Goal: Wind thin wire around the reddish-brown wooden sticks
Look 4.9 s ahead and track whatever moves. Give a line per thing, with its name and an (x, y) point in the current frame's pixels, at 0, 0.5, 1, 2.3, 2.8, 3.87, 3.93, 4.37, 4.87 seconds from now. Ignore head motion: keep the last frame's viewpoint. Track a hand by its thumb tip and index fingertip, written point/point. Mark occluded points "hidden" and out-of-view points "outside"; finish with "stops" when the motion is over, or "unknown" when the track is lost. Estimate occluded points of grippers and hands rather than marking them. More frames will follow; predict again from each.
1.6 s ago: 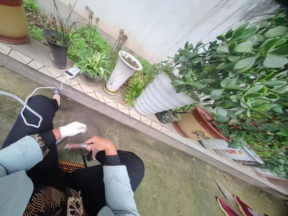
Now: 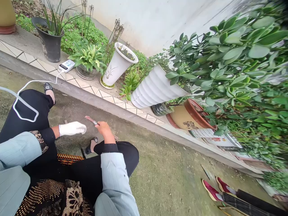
straight reddish-brown stick with wire coil: (97, 124) (98, 118) (91, 136) (93, 129) (97, 119) (85, 135) (87, 129) (97, 120) (106, 106)
thin wire: hidden hidden hidden hidden (90, 126) (81, 129) (82, 128) (87, 121) (93, 112)
left hand: (85, 131)/(82, 134) (85, 128)/(83, 131) (81, 128)/(80, 130) (83, 132)/(81, 135) (84, 132)/(81, 135) (81, 125)/(79, 126) (82, 125)/(80, 126) (83, 128)/(82, 129) (89, 118)/(87, 120)
right hand: (96, 127)/(95, 128) (97, 123)/(95, 124) (92, 139)/(93, 139) (93, 132)/(94, 133) (96, 122)/(96, 125) (88, 137)/(87, 138) (88, 132)/(86, 133) (96, 122)/(97, 122) (104, 109)/(101, 111)

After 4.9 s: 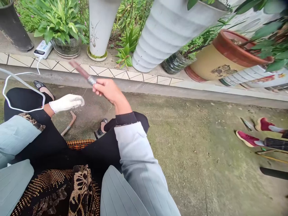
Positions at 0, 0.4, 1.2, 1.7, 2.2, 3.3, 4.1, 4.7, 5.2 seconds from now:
straight reddish-brown stick with wire coil: (93, 82) (93, 75) (92, 81) (87, 60) (126, 54) (97, 66) (101, 75) (96, 85) (106, 53)
thin wire: (84, 95) (66, 96) (70, 89) (74, 87) (84, 75) (89, 70) (78, 91) (74, 86) (88, 71)
left hand: (82, 102)/(82, 105) (75, 81)/(75, 86) (82, 80)/(80, 86) (76, 70)/(85, 80) (79, 76)/(81, 80) (87, 77)/(88, 82) (86, 83)/(87, 88) (83, 77)/(82, 81) (85, 74)/(92, 74)
right hand: (92, 86)/(90, 90) (92, 79)/(94, 79) (94, 82)/(96, 84) (88, 58)/(84, 63) (129, 49)/(123, 50) (95, 66)/(94, 71) (99, 77)/(102, 80) (95, 86)/(94, 89) (104, 51)/(101, 55)

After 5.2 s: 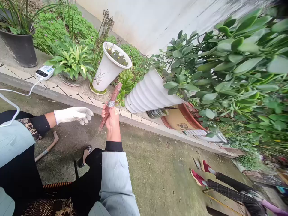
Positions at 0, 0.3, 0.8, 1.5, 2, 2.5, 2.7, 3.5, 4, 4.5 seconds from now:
straight reddish-brown stick with wire coil: (111, 106) (113, 106) (124, 110) (137, 117) (115, 107) (100, 111) (100, 110) (97, 114) (97, 112) (100, 111)
thin wire: (90, 114) (89, 116) (86, 113) (76, 108) (89, 107) (89, 111) (90, 112) (87, 115) (87, 113) (89, 112)
left hand: (86, 117)/(93, 115) (86, 117)/(89, 114) (79, 110)/(79, 109) (77, 100)/(80, 83) (82, 111)/(85, 105) (86, 111)/(85, 114) (86, 118)/(85, 121) (81, 124)/(87, 124) (83, 119)/(89, 122) (84, 116)/(87, 122)
right hand: (110, 106)/(106, 104) (113, 104)/(109, 103) (127, 107)/(123, 107) (144, 113)/(139, 114) (115, 106)/(112, 106) (102, 109)/(97, 110) (98, 111)/(98, 115) (101, 115)/(92, 114) (99, 112)/(93, 111) (101, 112)/(94, 109)

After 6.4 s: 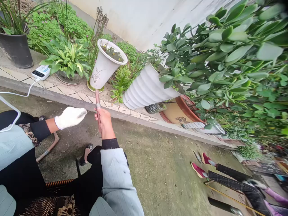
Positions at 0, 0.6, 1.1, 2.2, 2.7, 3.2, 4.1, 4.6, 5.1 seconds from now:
straight reddish-brown stick with wire coil: (98, 110) (83, 134) (98, 116) (91, 137) (100, 111) (101, 111) (98, 112) (95, 115) (94, 115)
thin wire: (90, 110) (84, 128) (87, 120) (86, 127) (88, 115) (87, 115) (88, 116) (83, 127) (82, 129)
right hand: (98, 107)/(95, 109) (86, 135)/(88, 138) (96, 118)/(98, 121) (93, 139)/(94, 139) (100, 111)/(95, 111) (101, 111)/(96, 110) (97, 110)/(95, 110) (93, 114)/(92, 116) (92, 113)/(91, 115)

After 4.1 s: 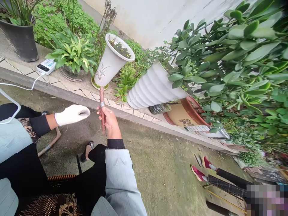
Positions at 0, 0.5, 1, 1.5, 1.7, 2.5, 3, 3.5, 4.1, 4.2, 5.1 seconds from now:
straight reddish-brown stick with wire coil: (103, 109) (99, 112) (98, 112) (98, 113) (100, 111) (107, 105) (107, 107) (97, 121) (99, 113) stops
thin wire: (92, 112) (87, 123) (86, 126) (85, 126) (88, 119) (94, 110) (95, 113) (88, 118) (93, 117) (93, 116) (92, 114)
left hand: (88, 115)/(88, 115) (85, 115)/(89, 114) (85, 121)/(90, 123) (86, 121)/(88, 121) (86, 118)/(84, 117) (86, 113)/(87, 115) (86, 119)/(87, 122) (81, 121)/(81, 121) (89, 121)/(87, 124) (89, 121)/(88, 124) (89, 116)/(88, 118)
right hand: (102, 107)/(99, 107) (97, 110)/(95, 113) (96, 110)/(95, 112) (96, 110)/(94, 112) (99, 108)/(97, 110) (108, 103)/(104, 103) (108, 103)/(104, 105) (95, 123)/(98, 126) (98, 116)/(97, 120) stops

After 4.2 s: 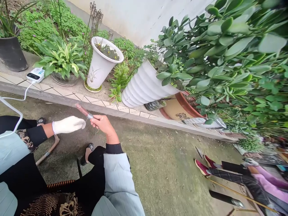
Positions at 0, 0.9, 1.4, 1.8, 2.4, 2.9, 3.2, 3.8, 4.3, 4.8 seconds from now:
straight reddish-brown stick with wire coil: (91, 117) (92, 117) (92, 128) (97, 114) (82, 134) (96, 124) (82, 135) (93, 125) (105, 108) (84, 131)
curved wooden stick with wire: (50, 151) (50, 151) (50, 151) (50, 151) (50, 151) (60, 147) (68, 142) (68, 133) (59, 131) (72, 123)
thin wire: (86, 121) (85, 118) (84, 125) (87, 115) (81, 127) (86, 122) (81, 125) (86, 124) (90, 117) (79, 121)
left hand: (83, 126)/(82, 129) (83, 121)/(83, 123) (80, 124)/(79, 127) (82, 122)/(80, 125) (81, 122)/(79, 124) (81, 124)/(79, 126) (80, 117)/(79, 119) (81, 125)/(78, 128) (83, 126)/(79, 129) (77, 112)/(77, 114)
right hand: (91, 120)/(90, 123) (92, 121)/(92, 124) (91, 130)/(93, 131) (94, 119)/(92, 120) (86, 135)/(85, 136) (95, 126)/(96, 128) (87, 137)/(85, 137) (92, 128)/(94, 129) (103, 111)/(101, 112) (88, 133)/(85, 133)

